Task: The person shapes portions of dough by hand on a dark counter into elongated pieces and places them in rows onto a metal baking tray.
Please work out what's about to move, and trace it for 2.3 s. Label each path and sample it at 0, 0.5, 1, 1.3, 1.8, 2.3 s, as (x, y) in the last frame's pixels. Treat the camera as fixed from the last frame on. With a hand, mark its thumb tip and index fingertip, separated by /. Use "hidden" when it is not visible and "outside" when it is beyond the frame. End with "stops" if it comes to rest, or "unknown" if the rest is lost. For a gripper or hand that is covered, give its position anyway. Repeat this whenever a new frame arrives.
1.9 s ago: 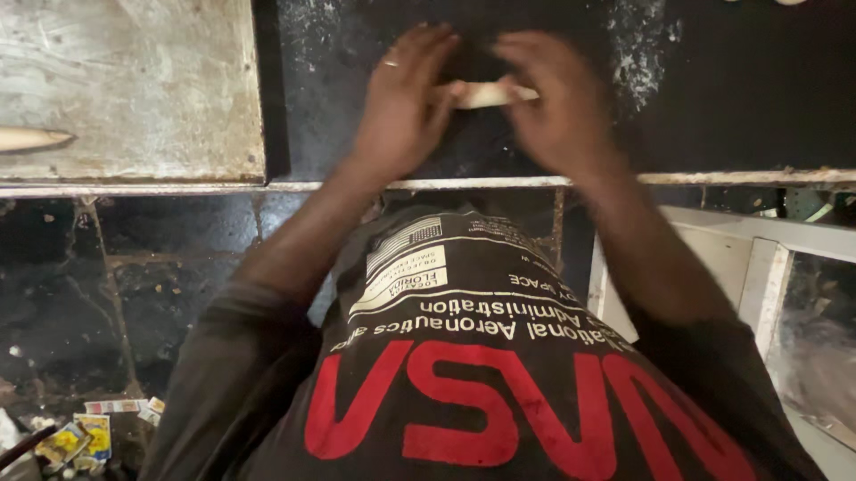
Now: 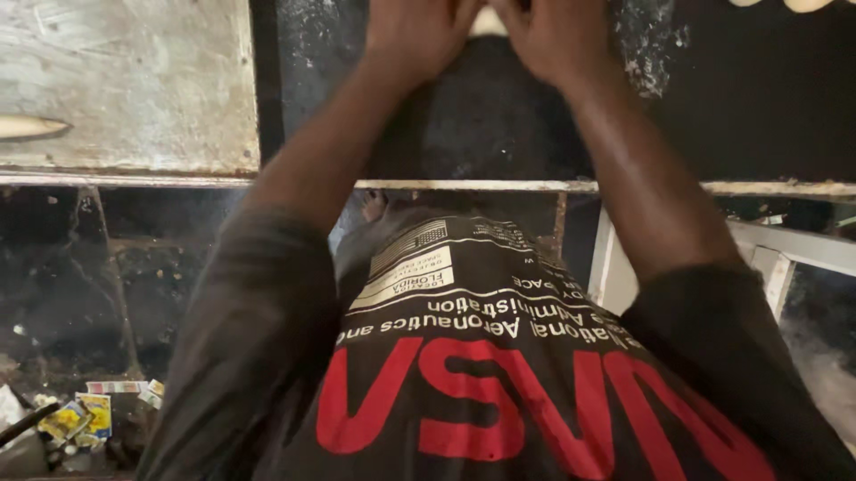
tapered dough roll: hidden (496, 42) (502, 43) (491, 88) (499, 92) (484, 110)

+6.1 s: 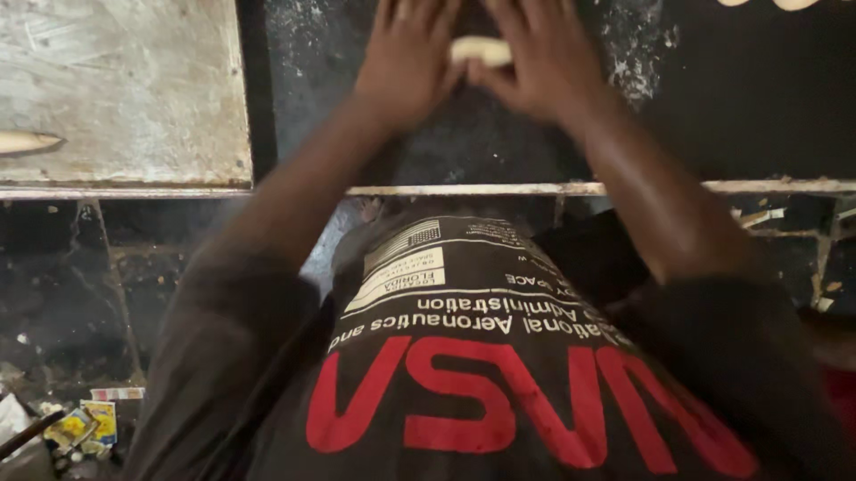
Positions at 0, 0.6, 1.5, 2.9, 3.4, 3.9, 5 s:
tapered dough roll: (480, 51) (470, 92) (470, 107) (482, 45) (483, 48) (485, 51) (454, 138)
left hand: (468, 57)/(456, 3) (510, 108)/(513, 76) (456, 96)/(456, 42) (479, 37)/(465, 5) unknown
right hand: (476, 89)/(494, 10) (616, 75)/(618, 50) (481, 119)/(498, 74) unknown

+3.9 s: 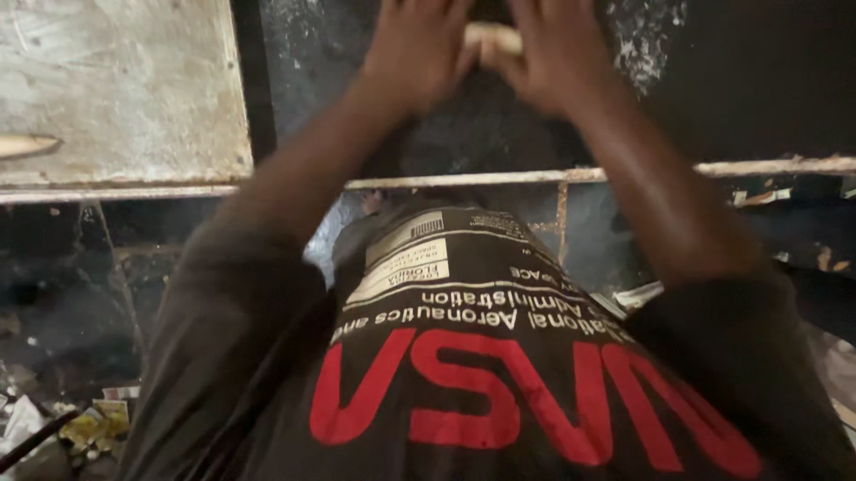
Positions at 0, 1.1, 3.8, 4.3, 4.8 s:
tapered dough roll: (488, 37) (450, 145) (84, 153) (95, 141) (101, 136)
left hand: (484, 73)/(477, 1) (417, 140)/(422, 93) unknown
right hand: (481, 58)/(502, 2) (543, 120)/(545, 93) (339, 111)/(324, 94) (357, 103)/(343, 88) (345, 107)/(336, 90)

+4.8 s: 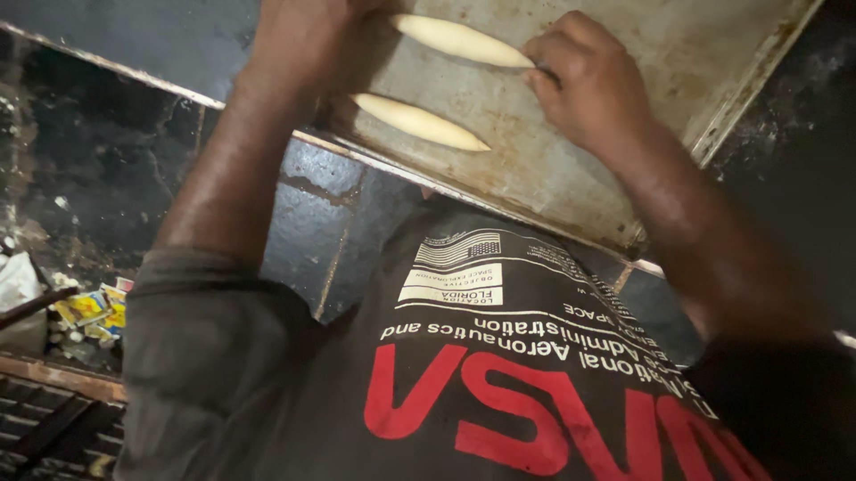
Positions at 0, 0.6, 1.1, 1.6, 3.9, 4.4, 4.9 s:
tapered dough roll: (459, 40) (409, 41) stops
soft pale dough portion: hidden hidden hidden outside (679, 138) stops
left hand: (385, 18)/(394, 6) (358, 10)/outside (360, 82)/(364, 64) (547, 46)/(543, 35) (534, 78)/(519, 66) (532, 78)/(512, 67) (513, 64)/(499, 57)
right hand: (528, 77)/(531, 58) (637, 144)/(647, 129) (739, 141)/(757, 123) outside unknown

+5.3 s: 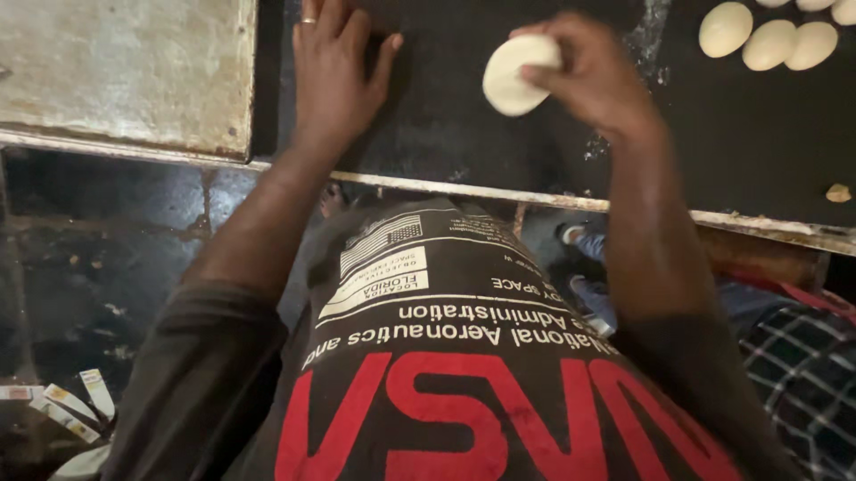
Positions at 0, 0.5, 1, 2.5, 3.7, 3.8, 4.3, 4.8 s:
soft pale dough portion: (520, 73) (484, 71) (471, 93) (483, 105) (500, 91) (499, 89) (505, 83) (500, 96)
left hand: (391, 40)/(374, 34) (397, 46)/(375, 42) (432, 77)/(424, 43) (452, 122)/(465, 65) (474, 156)/(482, 85) (473, 154)/(481, 87) (473, 171)/(484, 100) (477, 147)/(484, 75)
right hand: (529, 66)/(545, 29) (469, 141)/(470, 69) (488, 72)/(504, 59) (516, 108)/(538, 60) (465, 179)/(496, 83) (473, 174)/(500, 82) (457, 190)/(493, 94) (458, 175)/(498, 79)

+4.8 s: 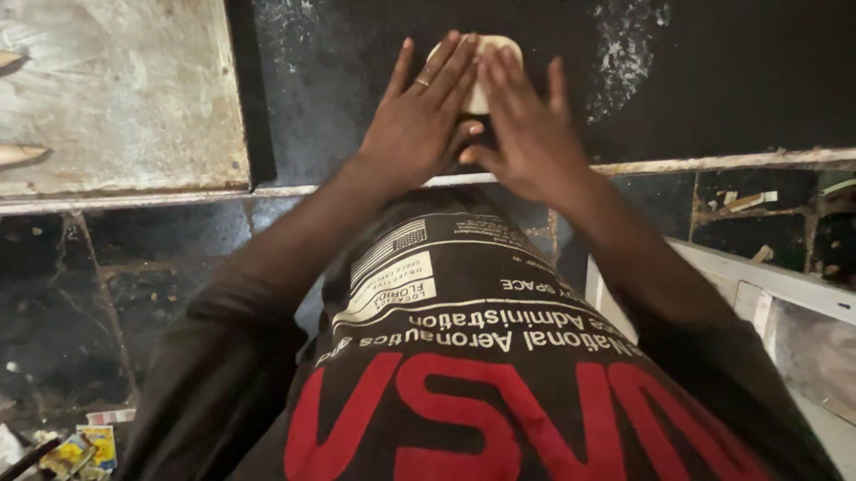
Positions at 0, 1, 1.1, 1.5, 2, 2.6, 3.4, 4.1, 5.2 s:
left hand: (477, 130)/(475, 56) (468, 107)/(470, 54) (463, 57)/(468, 22) (463, 37)/(470, 17) (458, 40)/(464, 28) (458, 101)/(470, 57) (456, 103)/(458, 54) (457, 110)/(459, 52) (465, 137)/(468, 71)
right hand: (459, 160)/(490, 57) (502, 100)/(508, 50) (512, 52)/(509, 25) (501, 50)/(491, 41) (497, 36)/(498, 24) (500, 89)/(480, 55) (511, 82)/(482, 51) (516, 87)/(492, 50) (478, 108)/(482, 69)

